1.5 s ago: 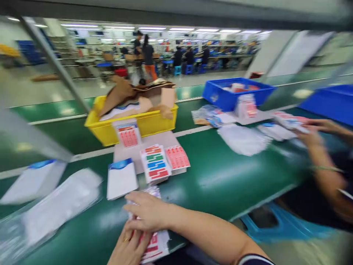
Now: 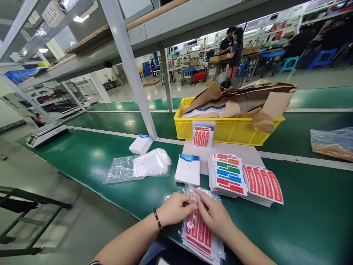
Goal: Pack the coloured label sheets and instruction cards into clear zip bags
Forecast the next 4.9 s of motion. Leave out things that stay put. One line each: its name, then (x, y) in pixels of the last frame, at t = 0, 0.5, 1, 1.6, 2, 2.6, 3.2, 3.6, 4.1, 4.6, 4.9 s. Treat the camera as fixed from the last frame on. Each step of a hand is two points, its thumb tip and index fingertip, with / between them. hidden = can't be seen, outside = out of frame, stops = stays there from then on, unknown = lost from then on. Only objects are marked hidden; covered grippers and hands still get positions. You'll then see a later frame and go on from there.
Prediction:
clear zip bag: (196, 213) (197, 221) (199, 223) (197, 219) (198, 220) (226, 229) stops
white and blue instruction card: (188, 169) (188, 169) (188, 169) (188, 169) (188, 169) (181, 182) (205, 214) (200, 211) (197, 209) (202, 207) (202, 207)
multicoloured label sheet: (228, 174) (228, 174) (228, 174) (228, 174) (228, 174) (228, 174) (230, 172) (232, 176) (203, 190) (200, 205) (199, 205)
left hand: (196, 205)/(191, 213) (198, 197)/(197, 207) (198, 202)/(196, 210) (188, 192)/(187, 201) (181, 204)/(178, 206) (169, 180)/(185, 194) (200, 190)/(208, 200) (198, 190)/(205, 199) (195, 176)/(209, 185) (202, 191)/(210, 189) (201, 189)/(209, 187)
right hand: (198, 200)/(192, 189) (199, 205)/(200, 208) (200, 204)/(203, 213) (199, 205)/(193, 201) (198, 208)/(202, 214) (191, 195)/(184, 191) (229, 183)/(228, 185) (238, 193)/(235, 180) (209, 207)/(200, 202) (244, 194)/(237, 185) (259, 190)/(259, 178)

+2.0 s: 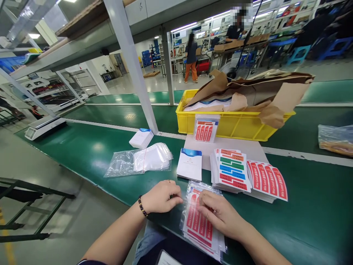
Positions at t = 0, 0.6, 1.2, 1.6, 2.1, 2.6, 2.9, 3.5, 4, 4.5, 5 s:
clear zip bag: (200, 215) (228, 224) (228, 224) (228, 224) (228, 224) (228, 224) (228, 224) (228, 224) (228, 224) (204, 216) (202, 218)
white and blue instruction card: (190, 163) (183, 178) (207, 209) (201, 206) (199, 204) (204, 203) (204, 203) (205, 197) (202, 188) (234, 174) (221, 185)
multicoloured label sheet: (232, 170) (232, 170) (235, 168) (236, 173) (206, 186) (202, 201) (201, 201) (202, 197) (200, 187) (233, 170) (220, 181)
red label sheet: (267, 180) (267, 180) (267, 180) (267, 180) (267, 180) (267, 180) (265, 179) (246, 172) (200, 192) (227, 174) (217, 185)
left hand: (183, 199)/(180, 201) (171, 175)/(186, 190) (203, 186)/(211, 197) (201, 186)/(207, 195) (198, 172)/(212, 181) (205, 187)/(213, 185) (204, 185)/(212, 184) (199, 174)/(208, 179) (201, 179)/(208, 178) (207, 195)/(209, 196) (206, 192)/(207, 193)
right hand: (200, 204)/(204, 210) (193, 191)/(187, 186) (233, 179)/(232, 181) (242, 190)/(239, 176) (213, 204)/(203, 199) (250, 192)/(242, 183) (264, 187)/(265, 175) (253, 191)/(245, 176) (202, 206)/(200, 190) (242, 172)/(241, 168) (231, 177)/(231, 170)

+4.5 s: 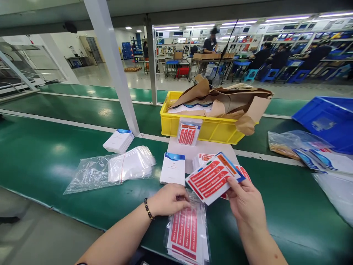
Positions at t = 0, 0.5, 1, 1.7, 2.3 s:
white and blue instruction card: (216, 179) (205, 192) hidden hidden hidden
multicoloured label sheet: (215, 175) (204, 187) hidden hidden hidden
red label sheet: (210, 180) (201, 192) (184, 229) (185, 228) (182, 235)
left hand: (193, 206)/(194, 205) (191, 202)/(193, 203) (191, 195)/(192, 192) (192, 197)/(190, 200) (180, 182)/(184, 182)
right hand: (224, 178)/(222, 173) (215, 183)/(213, 175) (198, 204)/(194, 205) (197, 198)/(197, 205) (182, 219)/(180, 200)

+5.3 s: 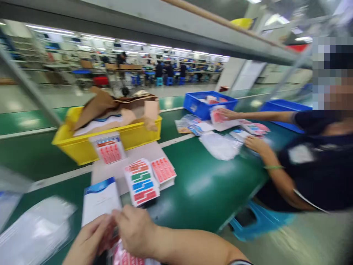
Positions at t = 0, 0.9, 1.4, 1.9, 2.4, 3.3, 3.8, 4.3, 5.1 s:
clear zip bag: (115, 239) (110, 249) (119, 241) (114, 250) (120, 255) (122, 250) (123, 247) (123, 250) (119, 254)
white and blue instruction card: (101, 200) (101, 200) (101, 200) (101, 200) (101, 200) (101, 200) (100, 197) (100, 194) (89, 180)
left hand: (110, 217)/(109, 237) (109, 216)/(110, 226) (112, 223)/(103, 242) (98, 238)/(98, 231) (103, 241)/(100, 249) (108, 230)/(111, 232) (109, 222)/(111, 225) (108, 225)/(112, 227) (104, 222)/(109, 226)
right hand: (116, 231)/(110, 214) (110, 225)/(106, 228) (121, 214)/(122, 219) (118, 232)/(111, 231) (120, 245)/(126, 238) (105, 182)/(108, 174) (106, 179)/(109, 172) (105, 169)/(109, 165) (98, 157)/(104, 160)

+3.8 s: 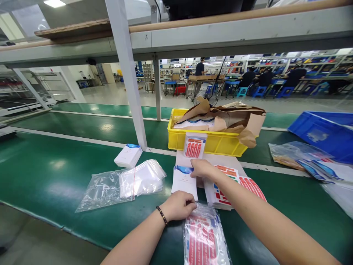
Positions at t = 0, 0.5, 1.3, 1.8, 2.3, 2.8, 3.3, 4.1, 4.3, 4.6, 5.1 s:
clear zip bag: (204, 236) (204, 238) (206, 238) (223, 245) stops
white and blue instruction card: (184, 182) (185, 180) (188, 165) (198, 204) (200, 209) (204, 220) (204, 222) (202, 217) stops
multicoloured label sheet: (226, 184) (226, 184) (226, 184) (230, 187) (245, 180) (202, 220) (203, 222) (201, 217) stops
red label sheet: (252, 188) (252, 188) (252, 188) (252, 188) (252, 188) (252, 188) (239, 186) (246, 190) (249, 191) (254, 196) (254, 196)
left hand: (195, 206)/(194, 209) (196, 208)/(195, 212) (197, 203)/(196, 209) (193, 196)/(201, 196) (195, 195)/(204, 198) (199, 204)/(207, 203) (202, 208)/(209, 210) (201, 205)/(207, 205) stops
right hand: (191, 171)/(193, 167) (192, 163)/(193, 162) (197, 152)/(198, 156) (228, 172)/(228, 167) (246, 165)/(246, 169) (252, 180)/(249, 181) (241, 187)/(249, 190) (245, 191)/(254, 194) (248, 191)/(257, 198) (258, 190)/(267, 200) (258, 191)/(268, 200)

